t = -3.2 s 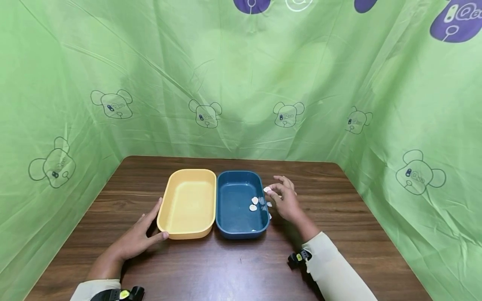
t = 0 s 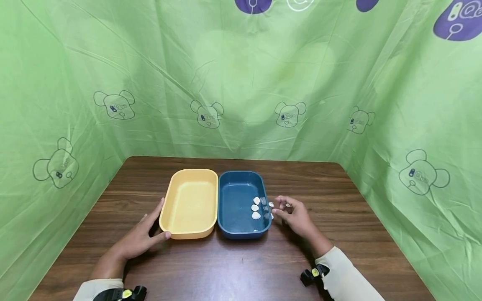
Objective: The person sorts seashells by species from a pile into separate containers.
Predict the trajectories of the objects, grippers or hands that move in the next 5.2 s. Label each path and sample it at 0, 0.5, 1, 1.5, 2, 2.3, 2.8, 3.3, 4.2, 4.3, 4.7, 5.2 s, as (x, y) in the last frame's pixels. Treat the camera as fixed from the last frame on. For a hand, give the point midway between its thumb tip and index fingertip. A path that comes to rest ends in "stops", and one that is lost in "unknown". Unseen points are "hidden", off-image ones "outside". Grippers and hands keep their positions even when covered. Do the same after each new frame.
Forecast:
round white seashell: (272, 216) (272, 216) (272, 216) (272, 216) (272, 216) (272, 216) (272, 217) (272, 216) (272, 212) (272, 211) (274, 207) (278, 201)
right hand: (273, 208) (270, 216) (270, 219) (270, 221) (270, 221) (270, 221) (270, 221) (270, 221) (271, 217) (271, 216) (274, 212) (278, 206)

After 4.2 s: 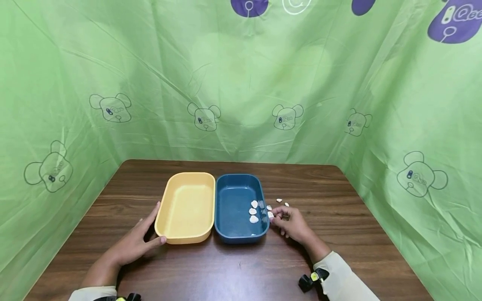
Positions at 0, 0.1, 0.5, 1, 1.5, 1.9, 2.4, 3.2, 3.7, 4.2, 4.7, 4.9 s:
round white seashell: (270, 215) (270, 214) (272, 210) (276, 204) (274, 198) (268, 196) (260, 196) (253, 199) (253, 208) stops
right hand: (269, 220) (269, 219) (272, 215) (276, 209) (273, 201) (267, 199) (259, 199) (251, 201) (256, 198) (269, 193) (276, 193) (279, 193)

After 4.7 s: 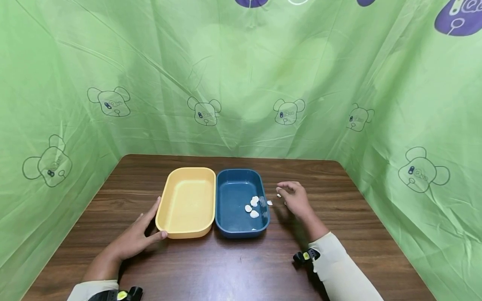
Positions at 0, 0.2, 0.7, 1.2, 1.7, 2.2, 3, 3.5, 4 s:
right hand: (277, 188) (280, 188) (279, 193) (272, 202) (268, 206) (267, 208) (270, 206) stops

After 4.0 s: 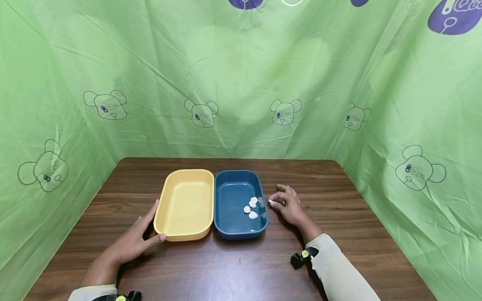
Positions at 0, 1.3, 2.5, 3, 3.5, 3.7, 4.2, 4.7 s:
small white seashell: (271, 201) (273, 193) (244, 196) (227, 199) (211, 204) (205, 205) (200, 221) hidden
right hand: (270, 204) (272, 195) (241, 199) (225, 203) (206, 208) (202, 208) (197, 209) (206, 204)

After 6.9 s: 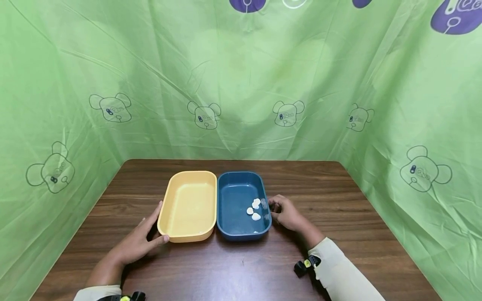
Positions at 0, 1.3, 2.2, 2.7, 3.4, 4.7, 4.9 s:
tiny white seashell: hidden (271, 210) (273, 207) (277, 201) (286, 189) (247, 189) (236, 190)
right hand: (267, 212) (269, 215) (272, 209) (276, 202) (285, 191) (245, 190) (235, 192)

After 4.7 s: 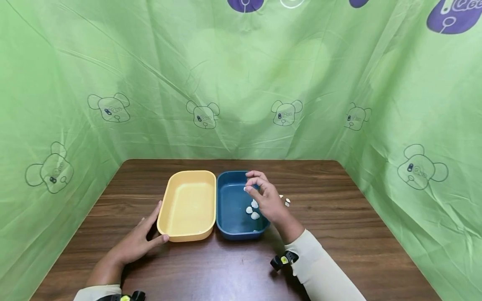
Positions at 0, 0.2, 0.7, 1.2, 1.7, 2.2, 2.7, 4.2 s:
tiny white seashell: (246, 188) (235, 189) (218, 194) (202, 205) (198, 208) hidden hidden hidden
right hand: (244, 189) (234, 191) (215, 197) (200, 207) (197, 209) (209, 204) (237, 191) (288, 190)

